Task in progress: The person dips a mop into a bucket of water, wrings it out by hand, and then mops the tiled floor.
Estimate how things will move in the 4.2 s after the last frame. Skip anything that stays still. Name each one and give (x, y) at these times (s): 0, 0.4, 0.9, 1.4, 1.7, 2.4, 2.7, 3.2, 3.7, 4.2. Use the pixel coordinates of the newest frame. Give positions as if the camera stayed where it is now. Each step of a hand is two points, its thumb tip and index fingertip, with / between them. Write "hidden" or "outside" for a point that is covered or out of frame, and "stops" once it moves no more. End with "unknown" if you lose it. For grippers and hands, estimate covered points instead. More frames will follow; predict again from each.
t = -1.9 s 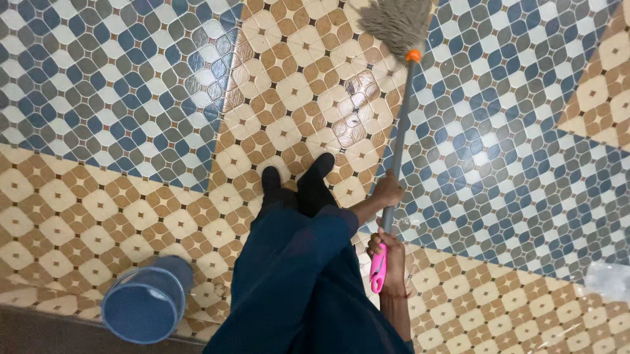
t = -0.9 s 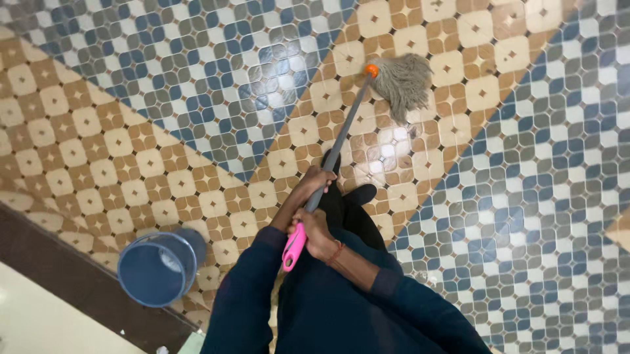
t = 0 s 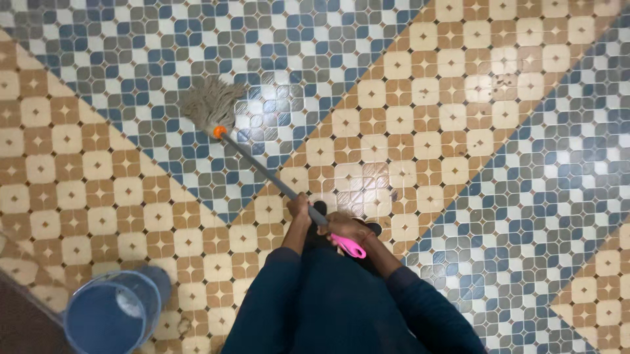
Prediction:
grey string mop with pink grip: (258, 166) (317, 138) (462, 171) (520, 238) (507, 194) (374, 105) (333, 119) (381, 81) (509, 108) (503, 70)
left hand: (304, 189)/(306, 194) (356, 178)/(355, 183) (452, 246)/(444, 245) (480, 278)/(465, 277) (463, 232)/(453, 231) (392, 162)/(391, 166) (377, 148)/(378, 152) (426, 133)/(424, 140) (488, 186)/(480, 183) (476, 136)/(467, 142)
right hand: (319, 231)/(323, 231) (381, 214)/(380, 213) (473, 279)/(463, 276) (462, 275)/(460, 278) (443, 236)/(443, 239) (405, 202)/(405, 198) (423, 170)/(413, 169) (472, 156)/(463, 152) (491, 195)/(485, 192) (462, 140)/(461, 151)

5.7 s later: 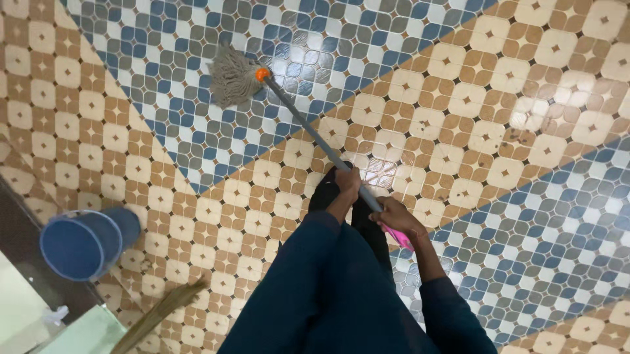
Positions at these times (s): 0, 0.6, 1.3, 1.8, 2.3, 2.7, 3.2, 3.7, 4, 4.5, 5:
grey string mop with pink grip: (303, 123) (481, 158) (533, 268) (550, 226) (529, 105) (428, 56) (366, 88) (452, 46) (548, 55) (598, 182) (584, 178)
left hand: (356, 166)/(350, 170) (458, 236)/(447, 229) (464, 287)/(459, 278) (485, 237)/(476, 229) (463, 160)/(453, 157) (407, 139)/(403, 140) (395, 127)/(394, 133) (461, 117)/(457, 123) (511, 151)/(495, 146) (516, 214)/(508, 208) (517, 188)/(506, 182)
right hand: (370, 217)/(371, 212) (457, 284)/(453, 281) (445, 288)/(442, 289) (468, 225)/(462, 218) (432, 168)/(431, 166) (386, 176)/(386, 171) (430, 168)/(432, 164) (511, 148)/(506, 151) (544, 177)/(534, 173) (503, 199)/(498, 198) (517, 163)/(508, 157)

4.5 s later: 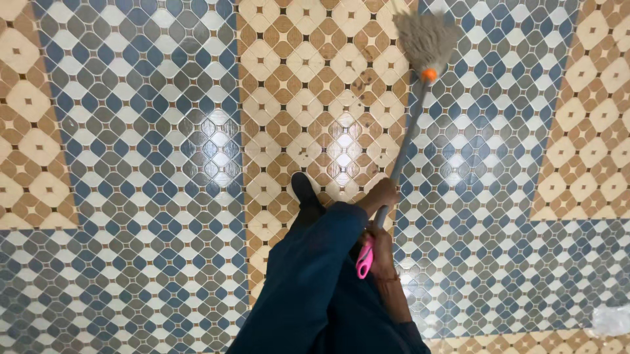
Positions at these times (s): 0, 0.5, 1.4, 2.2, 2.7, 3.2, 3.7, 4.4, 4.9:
grey string mop with pink grip: (411, 130) (400, 139) (273, 74) (245, 136) (256, 49) outside (474, 56) (396, 27) (255, 13)
left hand: (398, 196)/(391, 192) (378, 182)/(370, 179) (323, 126)/(322, 129) (304, 117)/(307, 123) (328, 72)/(331, 80) (418, 82)/(405, 84) (442, 129)/(435, 127) (380, 98)/(372, 101) (309, 78)/(308, 83)
right hand: (369, 224)/(367, 224) (347, 199)/(339, 199) (340, 178)/(340, 181) (351, 133)/(350, 131) (373, 90)/(372, 89) (435, 108)/(429, 111) (423, 134)/(418, 135) (351, 120)/(346, 127) (317, 131)/(312, 128)

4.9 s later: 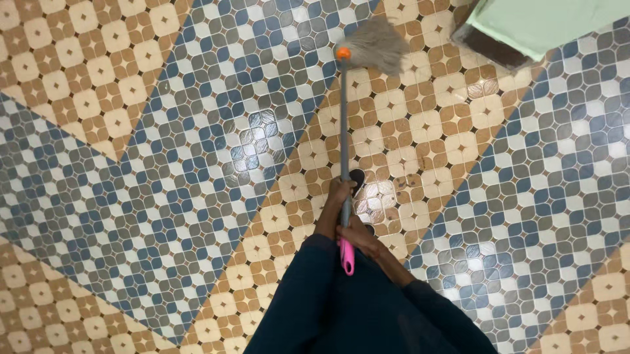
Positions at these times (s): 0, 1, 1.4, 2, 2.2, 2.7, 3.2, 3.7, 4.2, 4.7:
grey string mop with pink grip: (344, 116) (231, 218) (238, 195) (315, 79) (366, 37) (380, 23) (273, 86) (193, 190) (197, 283) (183, 267)
left hand: (357, 179)/(354, 181) (280, 201)/(285, 203) (295, 178)/(298, 178) (396, 104)/(383, 117) (441, 91)/(420, 97) (406, 71)/(396, 71) (308, 105)/(308, 109) (246, 186)/(252, 189) (233, 236)/(237, 233) (209, 211)/(214, 209)
right hand: (338, 228)/(336, 221) (317, 219)/(318, 214) (321, 193)/(322, 188) (431, 111)/(425, 112) (464, 105)/(458, 106) (392, 101)/(390, 106) (299, 136)/(299, 142) (254, 224)/(257, 222) (253, 243)/(251, 237) (191, 209)/(196, 209)

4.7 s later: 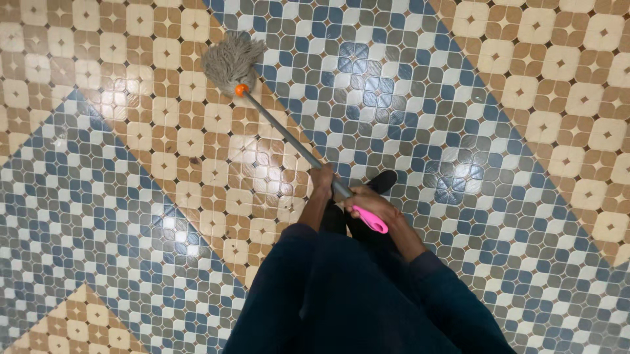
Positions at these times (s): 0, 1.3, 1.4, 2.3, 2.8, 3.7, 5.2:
grey string mop with pink grip: (282, 131) (499, 152) (484, 142) (265, 2) (222, 23) outside outside
left hand: (331, 162)/(331, 166) (445, 193)/(440, 187) (434, 185)/(427, 182) (292, 72)/(292, 80) (283, 57)/(285, 63) outside outside
right hand: (342, 205)/(340, 202) (413, 194)/(419, 183) (394, 187)/(397, 178) (275, 113)/(277, 117) (294, 86)/(295, 83) outside outside

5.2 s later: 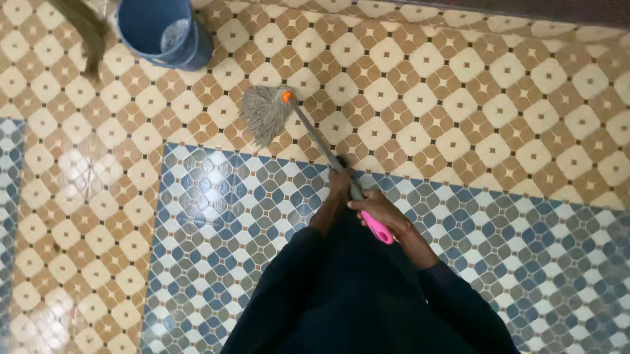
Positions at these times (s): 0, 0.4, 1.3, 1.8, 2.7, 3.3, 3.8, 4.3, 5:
grey string mop with pink grip: (317, 138) (312, 82) outside (263, 28) (301, 252) (304, 174) (329, 22) (348, 19) (356, 222)
left hand: (351, 167)/(349, 169) (362, 109)/(348, 113) outside (325, 49)/(339, 58) (322, 206)/(329, 199) (346, 121)/(338, 147) (406, 21)/(374, 43) (411, 41)/(411, 46) (411, 185)/(415, 184)
right hand: (352, 205)/(353, 203) (374, 136)/(375, 136) (352, 7)/(347, 7) (361, 77)/(351, 80) (362, 190)/(358, 191) (382, 105)/(378, 107) (442, 17)/(436, 19) (441, 68)/(439, 67) (461, 187)/(453, 189)

